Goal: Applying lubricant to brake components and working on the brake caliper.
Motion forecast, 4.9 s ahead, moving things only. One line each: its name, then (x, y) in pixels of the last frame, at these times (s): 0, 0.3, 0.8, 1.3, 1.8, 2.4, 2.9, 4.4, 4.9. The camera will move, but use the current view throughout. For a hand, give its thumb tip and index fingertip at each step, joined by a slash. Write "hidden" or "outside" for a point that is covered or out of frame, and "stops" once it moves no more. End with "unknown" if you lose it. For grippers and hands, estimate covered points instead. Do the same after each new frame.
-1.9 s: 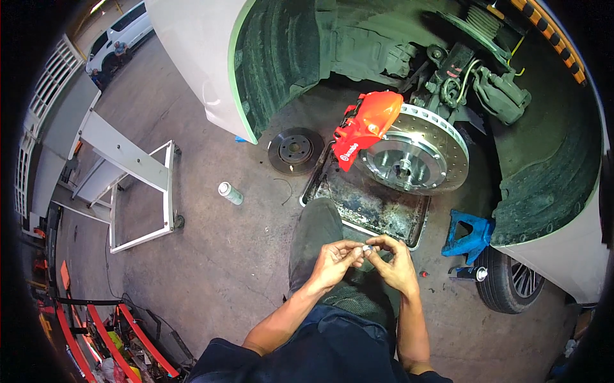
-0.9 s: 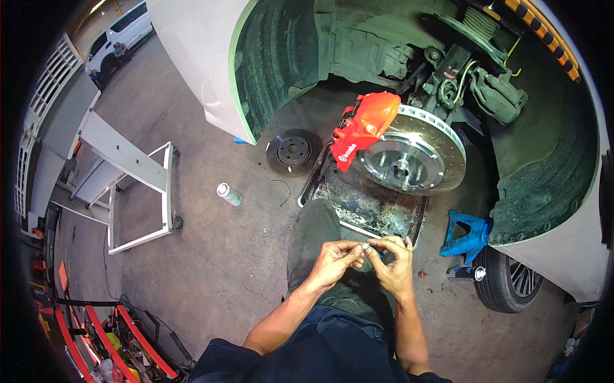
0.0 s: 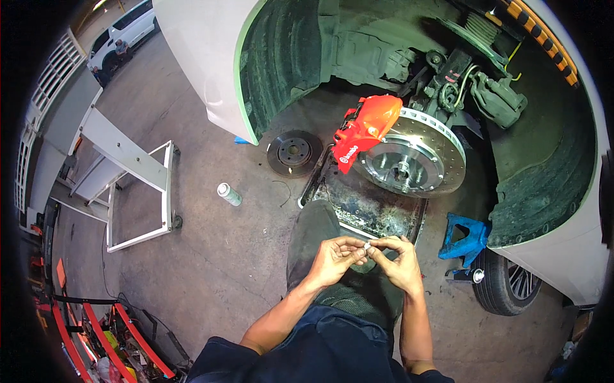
small blue lubricant tube: hidden hidden (385, 255) hidden hidden (387, 260) (384, 259) (381, 257) (371, 247)

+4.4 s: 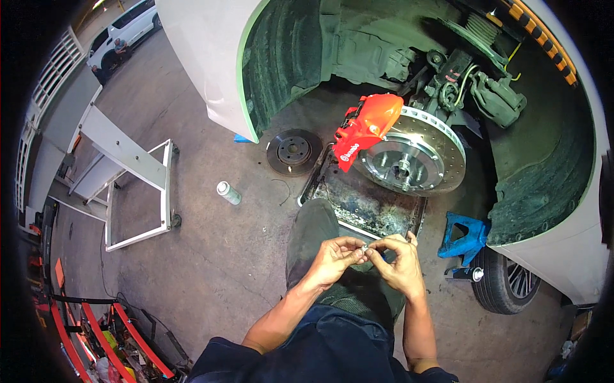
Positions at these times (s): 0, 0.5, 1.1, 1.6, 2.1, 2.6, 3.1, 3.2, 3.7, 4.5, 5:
small silver bleeder screw: (365, 248) (365, 249) (365, 245) (366, 246) (363, 249) (361, 265) (371, 237) (376, 238) (371, 228) hidden hidden
small blue lubricant tube: (383, 255) (373, 245) (378, 250) (378, 247) (375, 243) (393, 281) (402, 301) hidden hidden hidden hidden
left hand: (362, 251)/(365, 245) (362, 254)/(365, 248) (366, 251)/(369, 245) (363, 249)/(365, 240) (362, 251)/(363, 244) (363, 264)/(366, 262) (372, 237)/(375, 234) (376, 236)/(380, 235) (370, 226)/(373, 216) (327, 206)/(323, 204) (328, 209)/(321, 203)
right hand: (370, 251)/(372, 248) (369, 253)/(375, 232) (369, 249)/(373, 243) (372, 251)/(374, 241) (366, 252)/(370, 244) (414, 264)/(420, 266) (419, 287)/(426, 287) (419, 262)/(419, 260) (377, 228)/(373, 225) (386, 131)/(384, 125) (386, 135)/(391, 128)

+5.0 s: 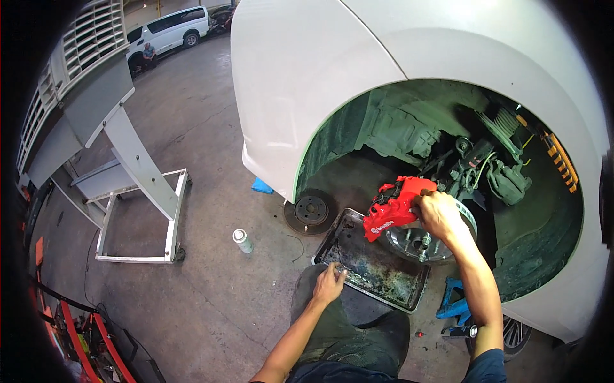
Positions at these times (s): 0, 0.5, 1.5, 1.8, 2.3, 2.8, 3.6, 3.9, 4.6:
silver combination wrench: hidden hidden hidden hidden hidden hidden (385, 357) (385, 355) (415, 224)
left hand: (345, 271)/(338, 265) (347, 270)/(339, 263) (344, 270)/(337, 261) (350, 269)/(343, 259) (370, 234)/(363, 225) (409, 208)/(404, 201) (394, 207)/(396, 189) (390, 203)/(391, 192) (408, 205)/(405, 205)
right hand: (416, 212)/(421, 207) (417, 211)/(418, 203) (412, 221)/(425, 207) (421, 210)/(424, 205) (416, 209)/(414, 202) (439, 256)/(436, 256) (387, 366)/(387, 365) (384, 364)/(387, 361) (426, 229)/(422, 228)

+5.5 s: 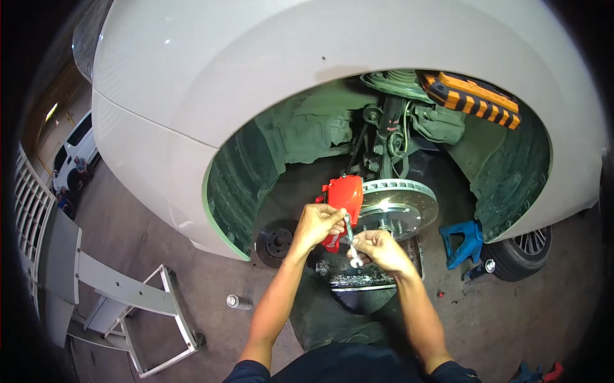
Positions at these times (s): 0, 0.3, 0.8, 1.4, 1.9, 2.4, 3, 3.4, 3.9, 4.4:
silver combination wrench: (350, 238) (335, 239) (347, 241) (377, 208) (374, 214) (372, 219) (319, 200) (376, 209) (371, 206) (323, 233)
left hand: (344, 210)/(341, 215) (346, 234)/(338, 230) (342, 239)/(343, 239) (349, 223)/(345, 215) (346, 222)/(344, 214) (350, 224)/(346, 215) (347, 225)/(342, 219) (353, 224)/(346, 214) (351, 223)/(346, 214) (343, 226)/(343, 218)
right hand: (356, 238)/(352, 243) (337, 248)/(331, 247) (355, 245)/(353, 235) (388, 205)/(386, 203) (387, 215)/(385, 212) (383, 222)/(381, 217) (306, 200)/(323, 195) (391, 191)/(384, 201) (385, 189)/(380, 197) (320, 240)/(320, 229)

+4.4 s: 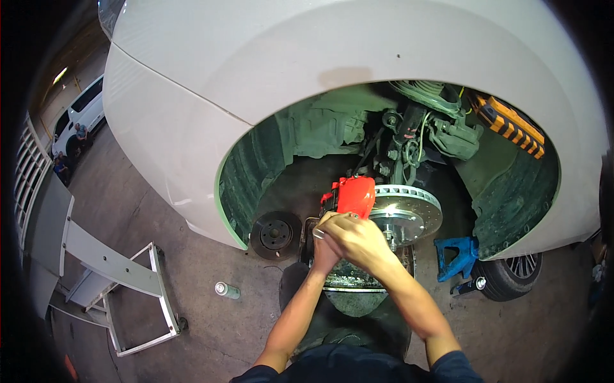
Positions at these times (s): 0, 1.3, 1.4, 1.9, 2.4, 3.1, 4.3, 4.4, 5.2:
silver combination wrench: (331, 230) (379, 206) (376, 204) (378, 208) (378, 207) (366, 244) (369, 202) (373, 202) (382, 216)
right hand: (327, 237)/(328, 225) (390, 193)/(386, 198) (388, 190)/(384, 196) (392, 196)/(387, 203) (388, 195)/(385, 202) (360, 244)/(358, 232) (368, 191)/(377, 200) (371, 194)/(378, 201) (394, 207)/(390, 211)

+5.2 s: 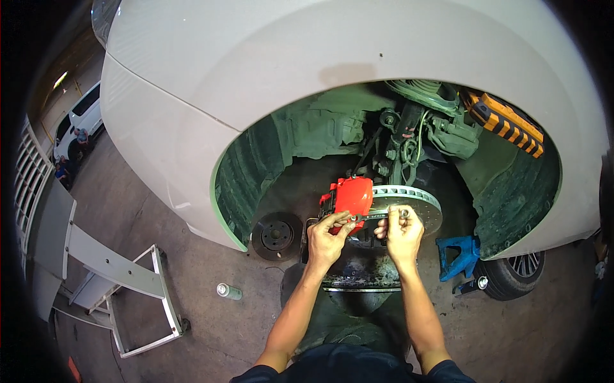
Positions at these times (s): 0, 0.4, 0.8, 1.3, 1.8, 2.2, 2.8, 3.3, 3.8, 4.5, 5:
silver combination wrench: (380, 216) (374, 227) (324, 225) (347, 246) (365, 243) (363, 227) (346, 243) (323, 212) (369, 231) stops
left hand: (352, 225)/(345, 212) (349, 225)/(344, 212) (336, 226)/(336, 215) (362, 256)/(362, 244) (367, 254)/(366, 251) (349, 219)/(350, 213) (342, 217)/(339, 223) (307, 188)/(307, 191) (347, 223)/(350, 214) stops
right hand: (392, 207)/(388, 212) (385, 225)/(382, 225) (318, 238)/(315, 221) (370, 263)/(369, 252) (373, 248)/(369, 243) (372, 232)/(372, 227) (347, 247)/(341, 248) (317, 212)/(309, 209) (380, 232)/(376, 237) (378, 226)/(373, 238) (376, 230)/(371, 243)

